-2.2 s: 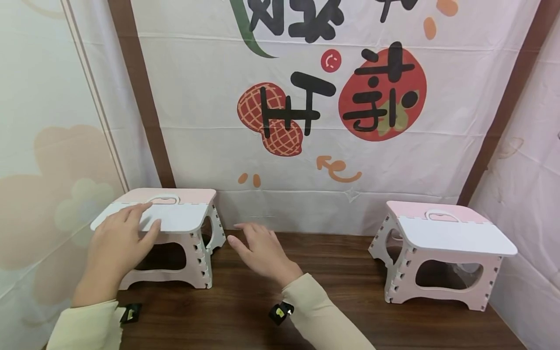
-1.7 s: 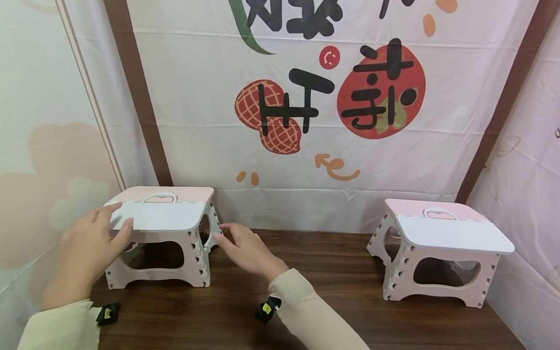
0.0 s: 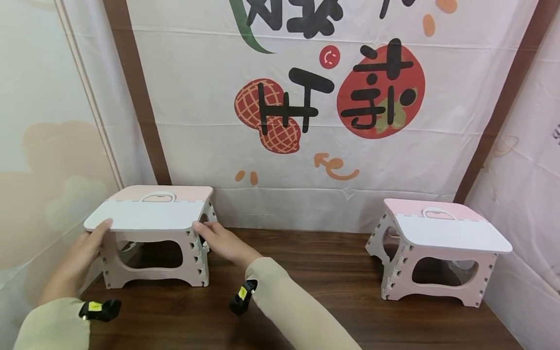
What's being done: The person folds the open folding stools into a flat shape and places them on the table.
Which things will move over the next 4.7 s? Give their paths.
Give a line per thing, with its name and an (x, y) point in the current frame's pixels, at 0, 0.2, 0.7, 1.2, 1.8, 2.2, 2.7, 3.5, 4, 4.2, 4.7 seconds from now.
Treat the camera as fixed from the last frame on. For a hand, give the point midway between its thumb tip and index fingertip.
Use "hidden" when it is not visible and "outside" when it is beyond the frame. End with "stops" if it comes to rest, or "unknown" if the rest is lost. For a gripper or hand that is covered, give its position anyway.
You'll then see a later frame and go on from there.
pink and white folding stool: (155, 231) (156, 231) (162, 233) (165, 233) (171, 233) (178, 233) (185, 232) (199, 235) (208, 235) (213, 235) (220, 236)
left hand: (94, 219) (97, 218) (106, 218) (110, 219) (118, 219) (123, 217) (133, 215) (150, 221) (157, 218) (161, 218) (168, 219)
right hand: (188, 223) (185, 219) (190, 220) (193, 218) (200, 217) (207, 218) (214, 216) (227, 218) (237, 219) (242, 219) (250, 221)

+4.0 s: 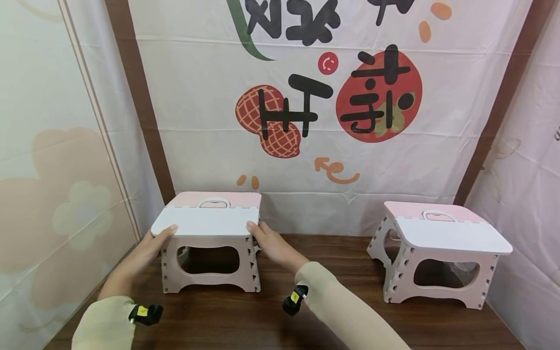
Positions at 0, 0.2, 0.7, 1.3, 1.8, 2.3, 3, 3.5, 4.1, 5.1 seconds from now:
pink and white folding stool: (210, 238) (214, 239) (222, 239) (228, 240) (238, 240) (250, 241) (259, 242) (264, 241) (274, 243) (283, 243)
right hand: (238, 223) (243, 222) (251, 224) (257, 224) (268, 224) (280, 225) (288, 227) (293, 229) (305, 228) (315, 227)

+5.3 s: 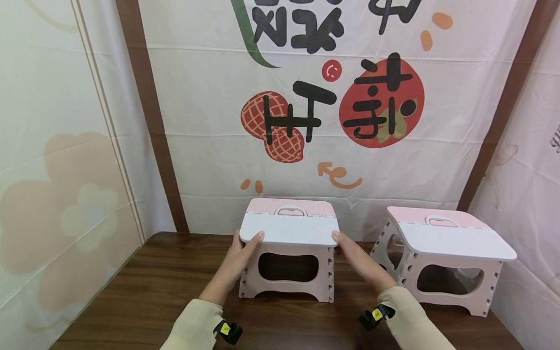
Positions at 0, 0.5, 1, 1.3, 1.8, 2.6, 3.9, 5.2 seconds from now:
left hand: (246, 231) (252, 231) (251, 231) (248, 233) (248, 248) (248, 269) (249, 267) (249, 264)
right hand: (320, 231) (326, 232) (332, 229) (333, 235) (327, 252) (317, 273) (317, 276) (319, 270)

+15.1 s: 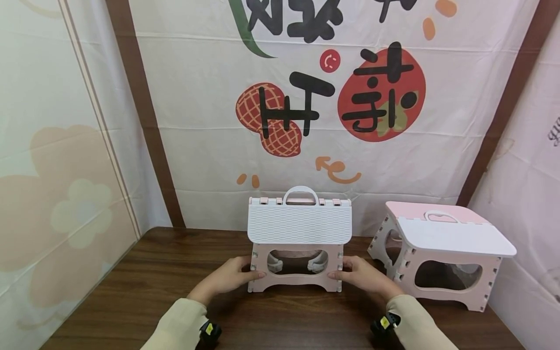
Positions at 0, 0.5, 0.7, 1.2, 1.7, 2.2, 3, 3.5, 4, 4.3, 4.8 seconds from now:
left hand: (254, 266) (253, 265) (251, 262) (246, 254) (246, 246) stops
right hand: (317, 273) (318, 268) (320, 263) (326, 254) (328, 246) (327, 241) stops

